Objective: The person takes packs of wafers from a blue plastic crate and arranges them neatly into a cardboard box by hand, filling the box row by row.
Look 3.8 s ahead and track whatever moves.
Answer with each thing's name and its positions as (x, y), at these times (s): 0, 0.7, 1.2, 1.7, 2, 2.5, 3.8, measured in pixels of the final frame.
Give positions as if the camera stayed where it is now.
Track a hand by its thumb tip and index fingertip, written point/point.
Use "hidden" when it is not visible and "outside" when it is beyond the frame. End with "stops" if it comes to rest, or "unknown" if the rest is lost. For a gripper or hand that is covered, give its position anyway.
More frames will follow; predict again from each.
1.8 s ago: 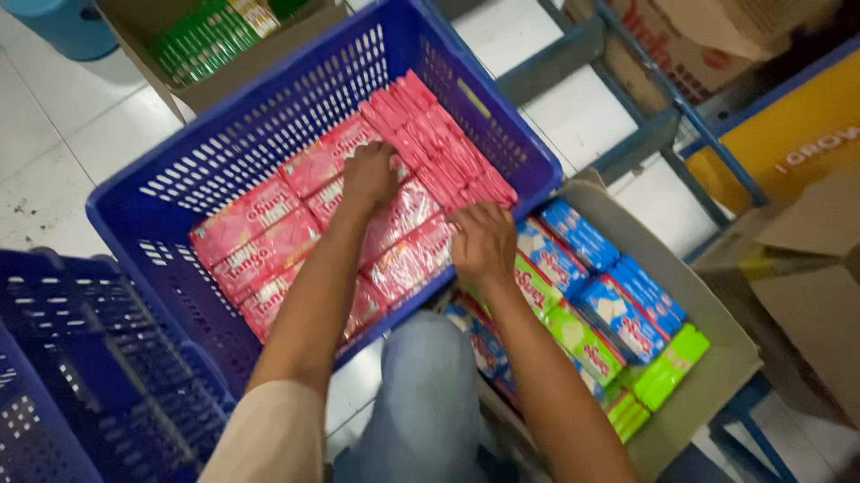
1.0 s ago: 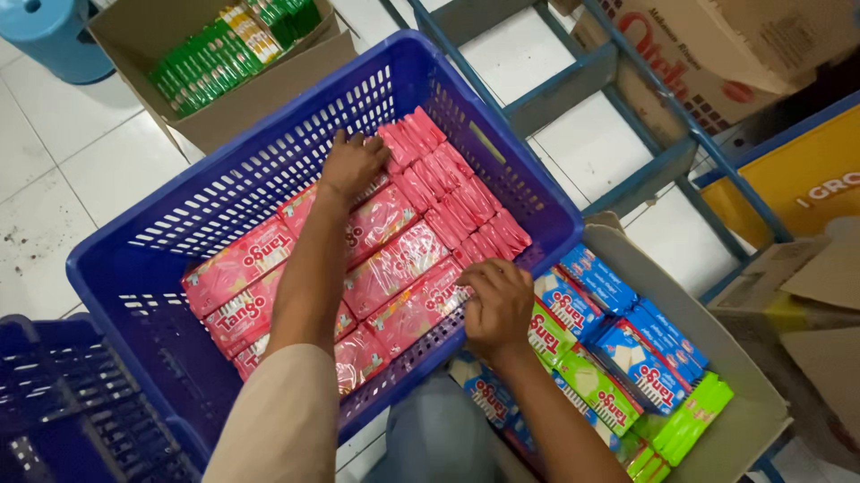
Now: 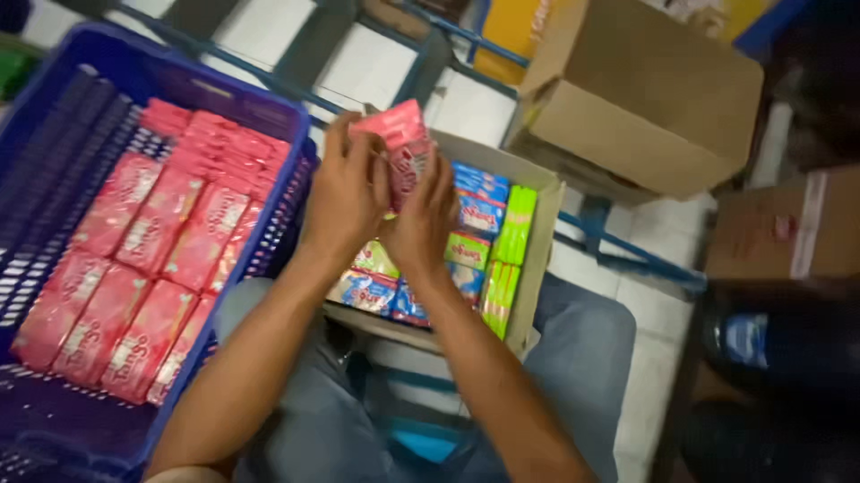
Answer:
bundle of pink wafer packs: (402, 152) (449, 233) stops
bundle of pink wafer packs: (167, 117) (167, 117) (167, 117) (167, 117) (167, 117) (167, 117) (228, 128)
left hand: (380, 154)/(379, 150) (393, 195)/(394, 180) (394, 200)/(395, 183) (378, 193)/(386, 184) (332, 169)/(344, 159) (147, 141)/(155, 134) (165, 99)/(166, 104)
right hand: (375, 212)/(433, 148) (433, 247)/(427, 209) (441, 236)/(422, 218) (433, 246)/(427, 220) (361, 196)/(349, 187) (227, 156)/(224, 148) (246, 253)/(284, 170)

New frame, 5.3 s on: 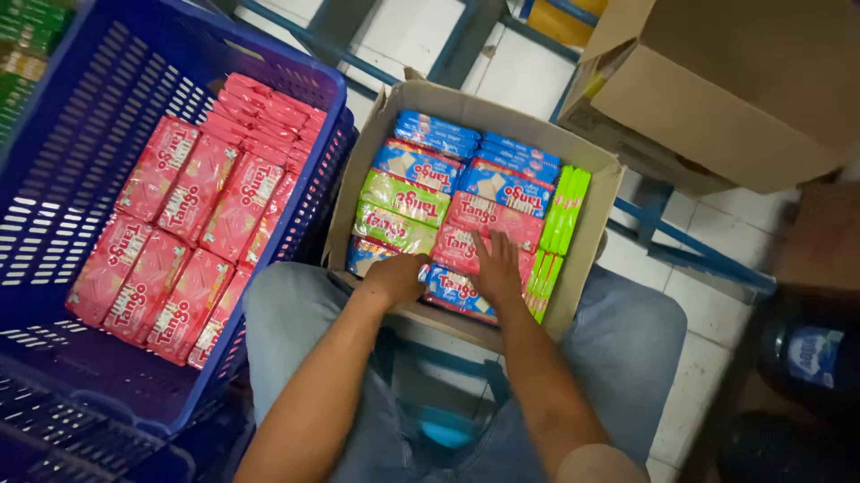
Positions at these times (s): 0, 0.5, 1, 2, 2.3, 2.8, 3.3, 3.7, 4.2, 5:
bundle of pink wafer packs: (481, 256) (481, 259) (483, 257) (481, 259) (464, 254) (417, 156) (417, 148) (404, 144) (403, 154) (421, 156)
left hand: (422, 285)/(428, 262) (392, 289)/(394, 282) (401, 287)/(403, 285) (402, 291)/(406, 285) (402, 269)/(409, 257) (348, 181)/(363, 161) (368, 190)/(380, 175) (363, 186)/(375, 186) (381, 182)/(383, 186) (379, 182)/(388, 183)
right hand: (469, 279)/(474, 231) (474, 281)/(473, 236) (491, 280)/(487, 244) (486, 279)/(483, 243) (466, 278)/(468, 237) (424, 185)/(424, 145) (425, 178)/(425, 144) (398, 167)/(414, 131) (411, 178)/(437, 143) (433, 206)/(448, 172)

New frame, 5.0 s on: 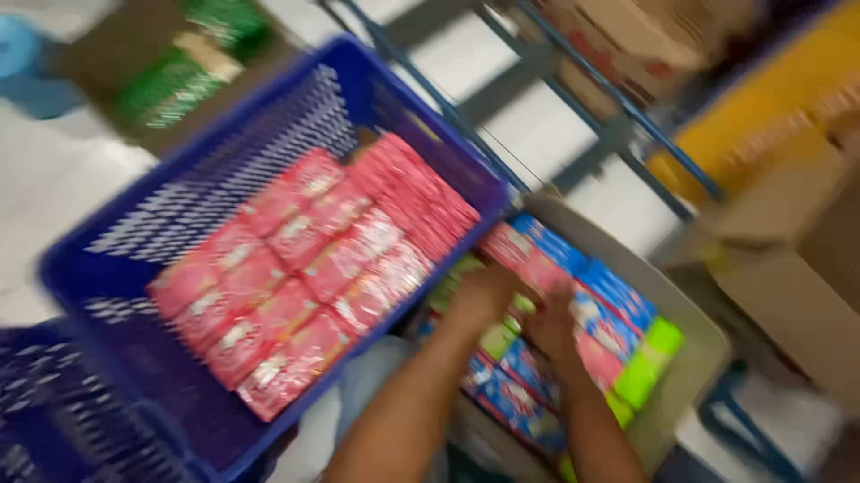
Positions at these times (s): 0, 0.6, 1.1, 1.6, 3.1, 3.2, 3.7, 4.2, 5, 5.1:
bundle of pink wafer packs: (524, 260) (524, 260) (524, 260) (524, 260) (528, 271) (530, 267) (540, 264) (553, 272) stops
left hand: (510, 300)/(513, 299) (500, 289)/(512, 286) (491, 285)/(506, 280) (494, 290)/(505, 281) (494, 284)/(506, 278) (495, 285)/(508, 278) (493, 284)/(507, 275) (495, 287)/(511, 278) stops
right hand: (522, 317)/(549, 291) (542, 338)/(575, 314) (556, 364)/(564, 334) (468, 396)/(458, 368) (516, 300)/(535, 266) (520, 295)/(538, 262) (529, 291)/(542, 256) (538, 369)/(556, 327) (556, 362)/(569, 335) (555, 363)/(568, 335)

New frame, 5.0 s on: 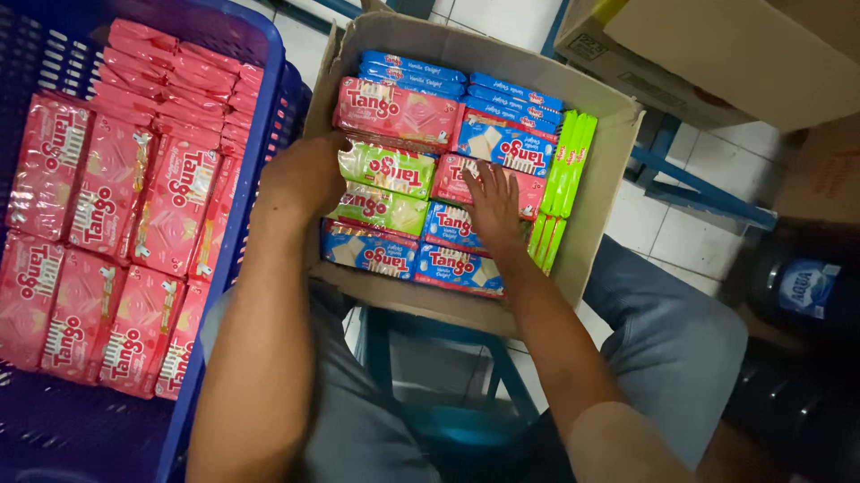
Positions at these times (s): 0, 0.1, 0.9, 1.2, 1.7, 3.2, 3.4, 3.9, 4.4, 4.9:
bundle of pink wafer packs: (396, 114) (396, 114) (396, 114) (396, 111) (393, 109) (483, 231) stops
left hand: (325, 173)/(348, 153) (325, 172)/(347, 151) (335, 171)/(350, 150) (332, 170)/(343, 150) (336, 173)/(345, 146) (330, 173)/(351, 153) (343, 184)/(357, 162) (353, 187)/(363, 164) (346, 189)/(358, 168) (354, 184)/(365, 162)
right hand: (467, 206)/(465, 172) (466, 207)/(465, 173) (431, 181)/(431, 144) (403, 147)/(398, 97) (402, 142)/(394, 92) (484, 264)/(485, 220) (490, 258)/(487, 220) (490, 258)/(486, 220) (487, 258)/(485, 221) (482, 264)/(484, 223)

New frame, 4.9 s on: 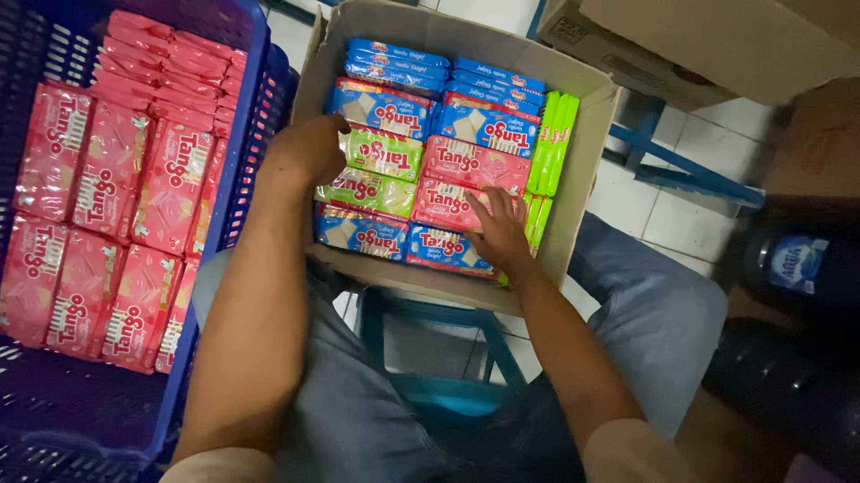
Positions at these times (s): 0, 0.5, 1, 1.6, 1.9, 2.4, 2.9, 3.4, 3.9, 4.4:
bundle of pink wafer packs: (126, 75) (126, 75) (126, 75) (126, 75) (126, 75) (129, 87) (117, 73) outside (426, 186) (453, 270)
left hand: (335, 151)/(347, 132) (341, 158)/(351, 139) (350, 148)/(357, 127) (264, 124)/(259, 86) (145, 142)/(128, 122) (123, 99)/(100, 80) (69, 64)/(75, 60) outside (366, 189)/(354, 176) (392, 261)/(388, 243)
right hand: (467, 235)/(466, 194) (466, 237)/(468, 192) (466, 234)/(469, 192) (439, 223)/(446, 177) (226, 125)/(213, 105) (178, 102)/(156, 90) (179, 98)/(157, 86) (176, 122)/(139, 62) (428, 228)/(467, 202) (473, 304)/(448, 248)

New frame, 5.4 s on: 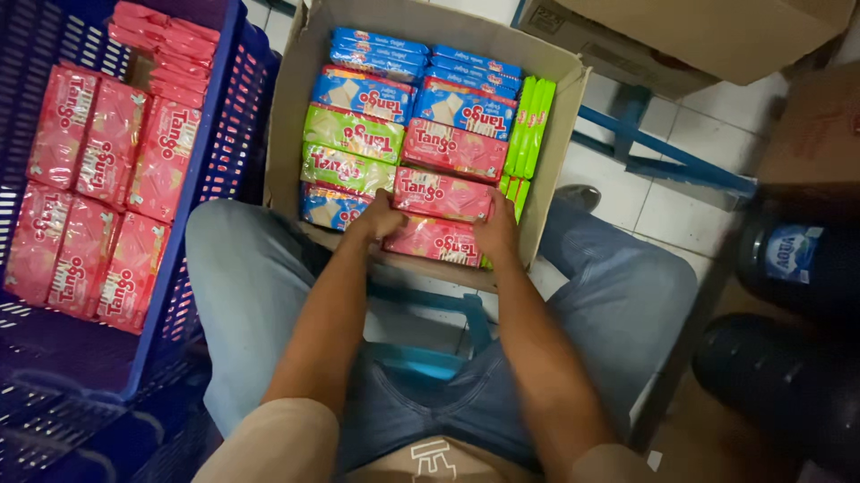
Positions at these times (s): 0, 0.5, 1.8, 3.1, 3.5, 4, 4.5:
bundle of pink wafer packs: (445, 196) (449, 196) (457, 182) stops
bundle of pink wafer packs: (433, 240) (433, 240) (442, 236) (412, 227) stops
bundle of pink wafer packs: (137, 26) (137, 26) (137, 26) (137, 26) (144, 19) outside outside
left hand: (409, 225)/(394, 201) (410, 221)/(401, 192) (400, 237)/(397, 229) (114, 58)/(118, 40) (141, 40)/(142, 28) outside outside
right hand: (480, 221)/(488, 190) (480, 218)/(497, 192) (468, 246)/(482, 245) (169, 63)/(167, 62) (165, 60)/(163, 66) (153, 63)/(124, 36) (235, 59)/outside

